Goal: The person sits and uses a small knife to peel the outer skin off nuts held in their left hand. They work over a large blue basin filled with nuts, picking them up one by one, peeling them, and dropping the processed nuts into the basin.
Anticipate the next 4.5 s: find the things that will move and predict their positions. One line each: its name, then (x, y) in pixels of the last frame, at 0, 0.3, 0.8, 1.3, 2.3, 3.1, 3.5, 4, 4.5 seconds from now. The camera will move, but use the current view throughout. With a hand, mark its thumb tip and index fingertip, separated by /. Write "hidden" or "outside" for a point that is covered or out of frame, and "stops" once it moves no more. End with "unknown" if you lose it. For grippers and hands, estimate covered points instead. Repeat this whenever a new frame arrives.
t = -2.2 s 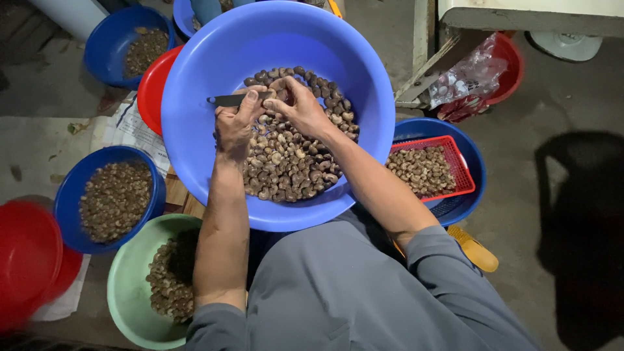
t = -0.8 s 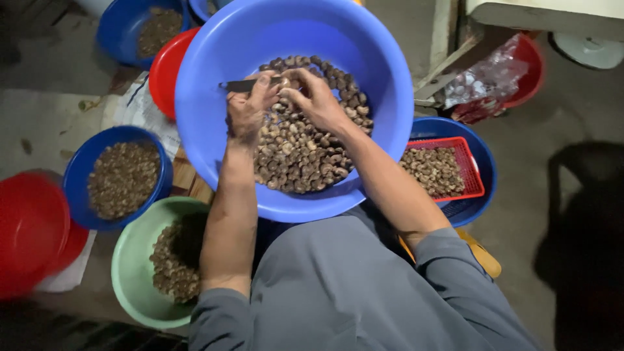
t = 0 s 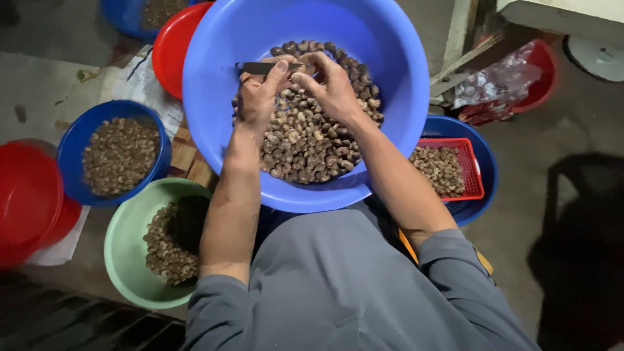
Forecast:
small dark knife: (265, 68) (268, 68) (269, 69) (270, 69) (269, 69) (250, 64) (250, 64) (251, 63) (246, 63)
left hand: (285, 63)/(293, 58) (288, 64)/(298, 62) (290, 65)/(298, 63) (295, 61)/(298, 58) (295, 59)/(299, 56) (286, 70)/(274, 51) (275, 59)/(284, 74) (276, 61)/(282, 46) (269, 55)/(278, 54)
right hand: (294, 76)/(299, 63) (297, 80)/(301, 65) (299, 79)/(299, 65) (303, 72)/(296, 70) (308, 64)/(297, 61) (389, 59)/(385, 67) (454, 139)/(449, 140) (431, 71)/(427, 64) (327, 108)/(326, 109)

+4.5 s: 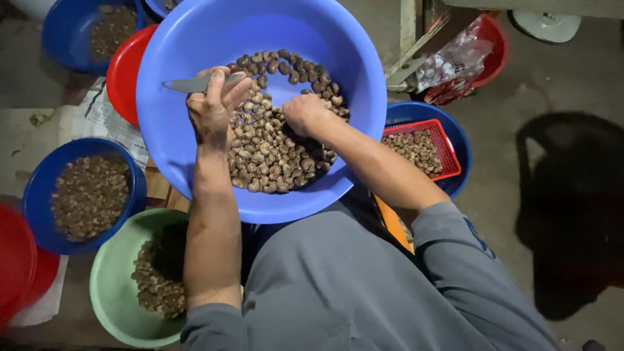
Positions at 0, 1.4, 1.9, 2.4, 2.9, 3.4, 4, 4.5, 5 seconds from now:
small dark knife: (198, 85) (222, 91) (219, 92) (217, 91) (217, 91) (218, 91) (224, 93) stops
left hand: (220, 73)/(230, 70) (248, 79)/(250, 72) (242, 79)/(246, 73) (240, 79)/(244, 73) (240, 81)/(244, 75) (238, 81)/(245, 75) (248, 83)/(254, 79) stops
right hand: (293, 114)/(293, 115) (251, 89)/(250, 76) (251, 86)/(248, 79) (251, 87)/(251, 78) (251, 90)/(253, 75) (255, 89)/(256, 76) stops

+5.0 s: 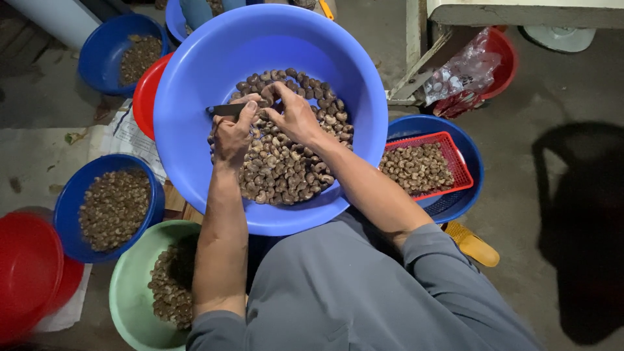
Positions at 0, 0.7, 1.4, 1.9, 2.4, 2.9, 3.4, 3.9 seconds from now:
small dark knife: (234, 109) (230, 129) (232, 172) (221, 187) (223, 134) (224, 100) (224, 90) (236, 103)
left hand: (255, 100)/(257, 96) (256, 119)/(263, 114) (255, 164)/(258, 158) (255, 171)/(262, 161) (241, 62)/(246, 73) (236, 98)/(242, 109) (240, 85)/(247, 83) (257, 97)/(260, 92)
right hand: (266, 108)/(265, 96) (428, 110)/(434, 109) (478, 49)/(485, 58) (316, 122)/(308, 107) (267, 121)/(262, 107) (270, 123)/(269, 115) (270, 124)/(265, 111) (261, 108)/(257, 94)

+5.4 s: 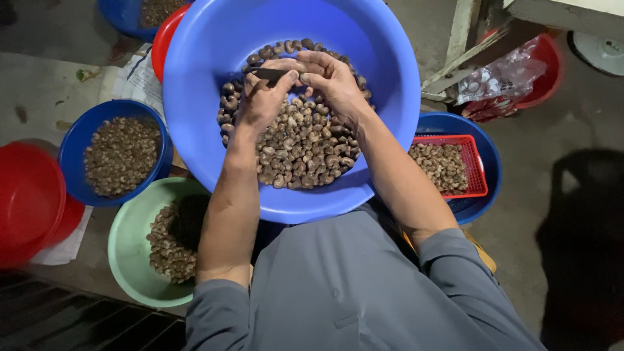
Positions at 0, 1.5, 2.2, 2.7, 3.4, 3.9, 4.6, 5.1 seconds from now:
small dark knife: (270, 74) (269, 72) (268, 69) (268, 69) (270, 70) (266, 69) (267, 70) (253, 62)
brown cashew nut: (300, 76) (301, 73) (298, 70) (300, 66) (304, 65) (302, 65) (305, 61) hidden
left hand: (295, 72)/(302, 67) (293, 72)/(298, 66) (291, 67)/(297, 60) (292, 66)/(298, 58) (294, 68)/(301, 58) (290, 64)/(296, 55) (290, 64)/(297, 55) (278, 54)/(286, 52)
right hand: (301, 78)/(297, 58) (294, 79)/(302, 56) (296, 80)/(300, 62) (300, 70)/(297, 69) (304, 66)/(299, 57) (304, 66)/(301, 56) (308, 63)/(307, 59) (379, 58)/(384, 52)

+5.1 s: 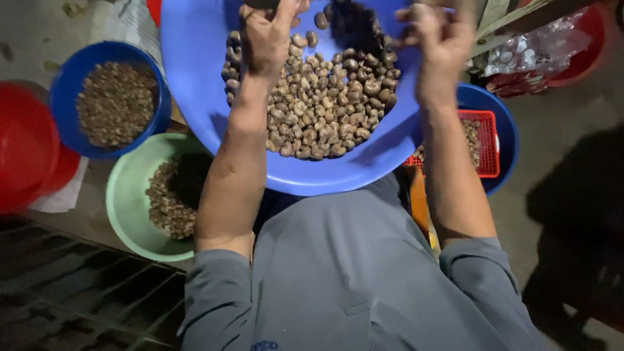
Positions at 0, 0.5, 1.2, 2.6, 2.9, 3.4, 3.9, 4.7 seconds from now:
small dark knife: (263, 3) (273, 4) (285, 5) (275, 13) stops
right hand: (418, 9)/(426, 2) (448, 131)/(452, 129) (369, 94)/(367, 75) (313, 21)/(311, 4) (311, 26)/(313, 2) (307, 29)/(313, 8) (309, 29)/(317, 7) (310, 33)/(319, 1)

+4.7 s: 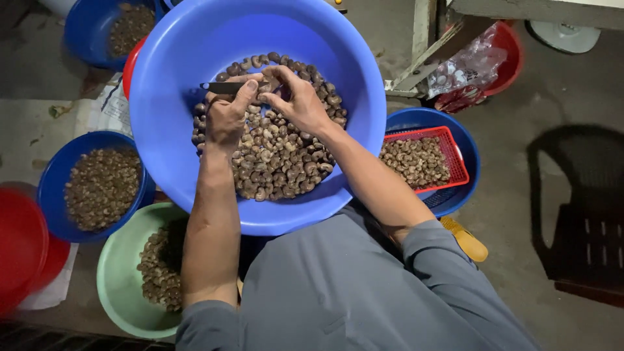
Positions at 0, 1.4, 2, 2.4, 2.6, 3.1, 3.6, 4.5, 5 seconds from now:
small dark knife: (229, 88) (230, 89) (231, 89) (232, 88) (234, 88) (235, 92) (242, 89) (238, 92) (237, 93)
left hand: (254, 82)/(262, 76) (255, 83)/(263, 78) (252, 82)/(259, 78) (253, 83)/(261, 77) (257, 80)/(258, 76) (265, 87)/(263, 83) (270, 86)/(271, 83) (267, 88)/(267, 83) (267, 91)/(266, 86)
right hand: (261, 96)/(264, 72) (262, 91)/(269, 76) (262, 95)/(265, 75) (260, 97)/(266, 75) (266, 97)/(268, 73) (265, 104)/(268, 78) (268, 101)/(271, 76) (267, 106)/(270, 82) (267, 109)/(269, 84)

